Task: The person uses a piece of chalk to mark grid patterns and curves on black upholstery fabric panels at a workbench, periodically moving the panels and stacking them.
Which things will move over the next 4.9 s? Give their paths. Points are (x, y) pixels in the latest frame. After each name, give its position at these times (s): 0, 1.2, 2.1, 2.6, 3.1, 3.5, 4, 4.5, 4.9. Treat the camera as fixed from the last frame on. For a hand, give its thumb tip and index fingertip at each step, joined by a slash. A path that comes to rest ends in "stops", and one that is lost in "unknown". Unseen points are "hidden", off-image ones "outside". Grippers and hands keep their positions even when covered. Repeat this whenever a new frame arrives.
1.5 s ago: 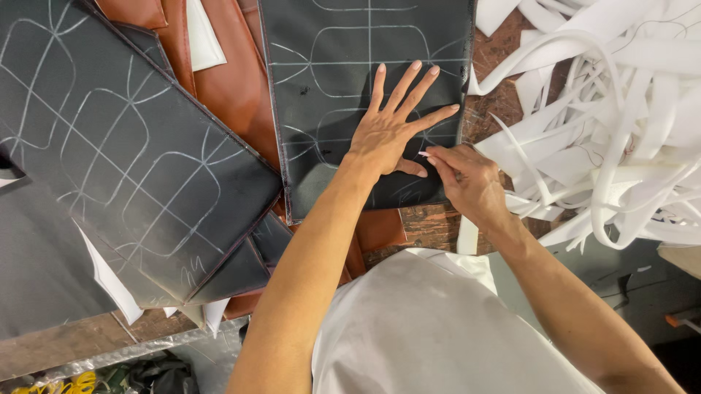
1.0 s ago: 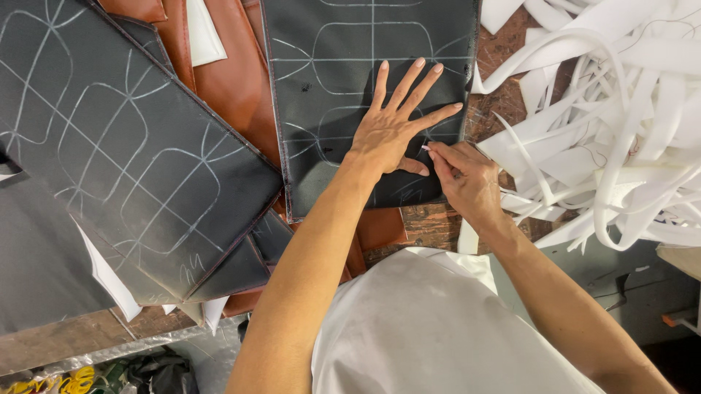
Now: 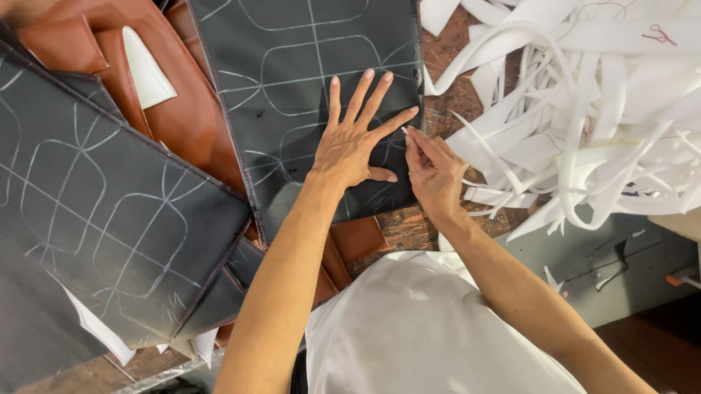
white chalk stick: (406, 131) (402, 145) (392, 152) (392, 142) (403, 128) (416, 119) (390, 113) (390, 119) (394, 130)
black chalk-marked upholstery panel: (321, 77) (324, 96) (327, 105) stops
left hand: (393, 183)/(418, 110) (403, 237)/(386, 158) (406, 239)/(364, 160) (407, 239)/(364, 161) (407, 239)/(364, 159) (407, 239)/(364, 159) (407, 236)/(364, 156) stops
right hand: (410, 139)/(411, 126) (412, 153)/(406, 138) (399, 156)/(396, 146) (400, 148)/(397, 135) (408, 135)/(409, 122) (420, 129)/(420, 116) (402, 117)/(395, 106) (401, 120)/(394, 113) (405, 131)/(396, 126)

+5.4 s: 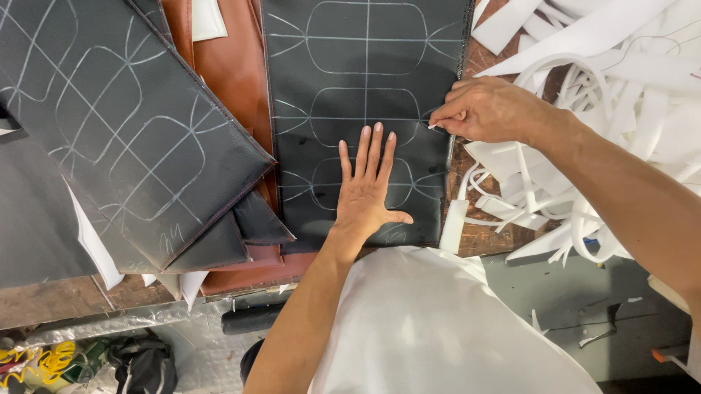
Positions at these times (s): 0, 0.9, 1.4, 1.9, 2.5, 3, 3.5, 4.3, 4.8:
white chalk stick: (433, 126) (466, 84) (437, 84) (428, 83) (435, 67) (443, 54) (459, 42) (433, 22) (423, 28)
black chalk-marked upholstery panel: (366, 81) (375, 86) (380, 92) (378, 94) (377, 90) (377, 90) (378, 89) (375, 91) (372, 94)
left hand: (412, 226)/(390, 135) (423, 229)/(397, 143) (412, 127)/(429, 44) (407, 133)/(426, 44) (407, 133)/(424, 44) (407, 133)/(425, 44) (408, 133)/(425, 45) (404, 132)/(414, 30) (402, 136)/(410, 35)
right hand: (442, 126)/(433, 121) (471, 91)/(467, 77) (445, 90)/(444, 76) (434, 87)/(434, 77) (443, 71)/(443, 58) (448, 61)/(451, 47) (461, 51)/(464, 38) (442, 24)/(440, 12) (434, 26)/(429, 21)

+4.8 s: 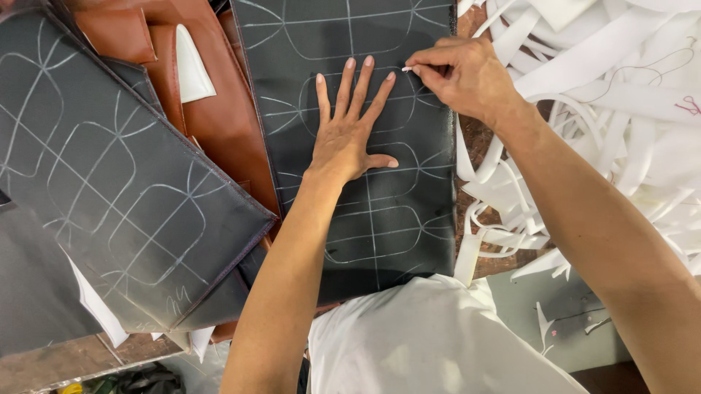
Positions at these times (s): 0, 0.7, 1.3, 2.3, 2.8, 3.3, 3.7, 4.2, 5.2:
white chalk stick: (407, 69) (418, 91) (428, 104) (446, 37) (412, 24) (414, 4) outside outside outside
right hand: (418, 67)/(412, 61) (425, 91)/(422, 84) (439, 103)/(429, 97) (452, 44)/(446, 30) (420, 26)/(418, 15) (426, 10)/outside outside outside outside

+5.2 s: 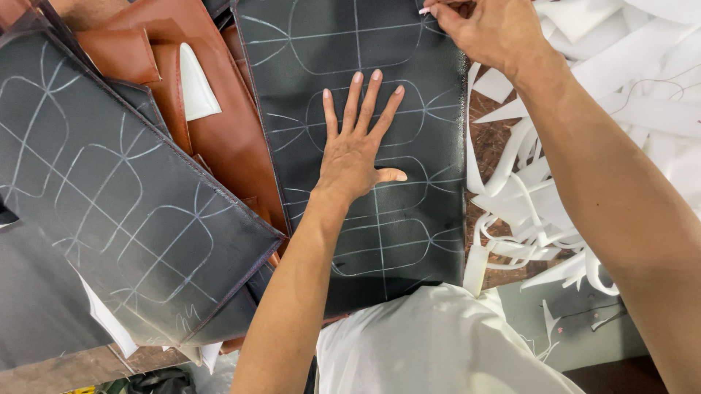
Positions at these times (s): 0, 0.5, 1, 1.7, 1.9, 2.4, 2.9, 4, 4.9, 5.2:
white chalk stick: (425, 11) (434, 30) (457, 58) (491, 99) (505, 168) (616, 145) (563, 175) (445, 210) (436, 213) (434, 208)
black chalk-marked upholstery panel: (370, 148) (370, 146) (371, 148) (379, 137) (388, 150) hidden (272, 222) (270, 159) (275, 139) (277, 136)
left hand: (407, 186)/(401, 90) (406, 184)/(401, 89) (406, 185)/(402, 92) (385, 134)/(353, 64) (309, 112)/(245, 83) unknown
right hand: (436, 8)/(436, 9) (448, 24)/(440, 24) unknown

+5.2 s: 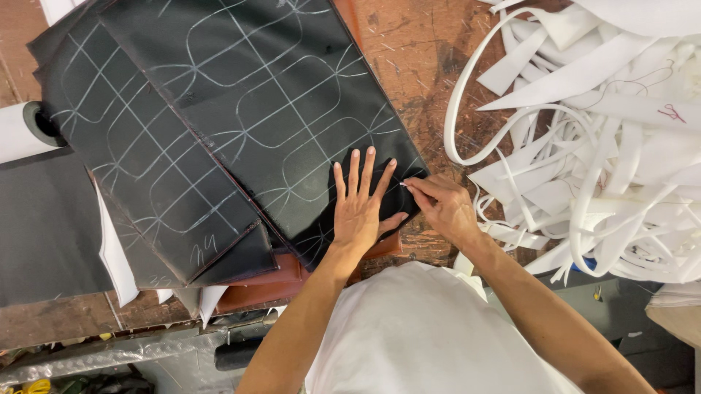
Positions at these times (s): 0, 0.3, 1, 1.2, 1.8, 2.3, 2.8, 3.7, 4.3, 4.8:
white chalk stick: (404, 184) (405, 180) (416, 163) (419, 158) (441, 161) (424, 172) (401, 148) (399, 165) (409, 177) (427, 141)
black chalk-marked upholstery panel: (279, 90) (281, 88) (279, 83) (278, 81) (308, 90) (382, 58) (375, 68) (369, 82) (369, 82) (381, 55)
right hand: (413, 191)/(409, 179) (413, 186)/(411, 175) (422, 171)/(421, 160) (425, 166)/(425, 155) (441, 163)/(437, 158) (433, 178)/(426, 170) (407, 151)/(402, 140) (410, 166)/(401, 160) (416, 177)/(409, 174) (434, 148)/(425, 139)

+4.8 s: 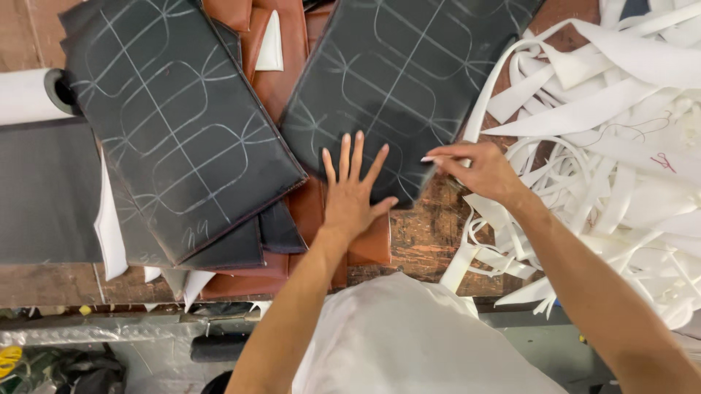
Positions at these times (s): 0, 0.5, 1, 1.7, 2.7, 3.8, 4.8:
white chalk stick: (432, 159) (440, 181) (435, 177) (442, 163) (458, 158) (434, 165) (446, 185)
black chalk-marked upholstery panel: (402, 71) (404, 111) (401, 117) hidden (395, 119) hidden hidden
left hand: (394, 204)/(382, 147) (412, 231)/(407, 185) (415, 228)/(414, 178) unknown
right hand: (437, 166)/(429, 157) (441, 186)/(439, 173) (439, 183)/(437, 172) (445, 171)/(448, 159) (462, 164)/(460, 153) (441, 169)/(435, 161) (456, 186)/(446, 180)

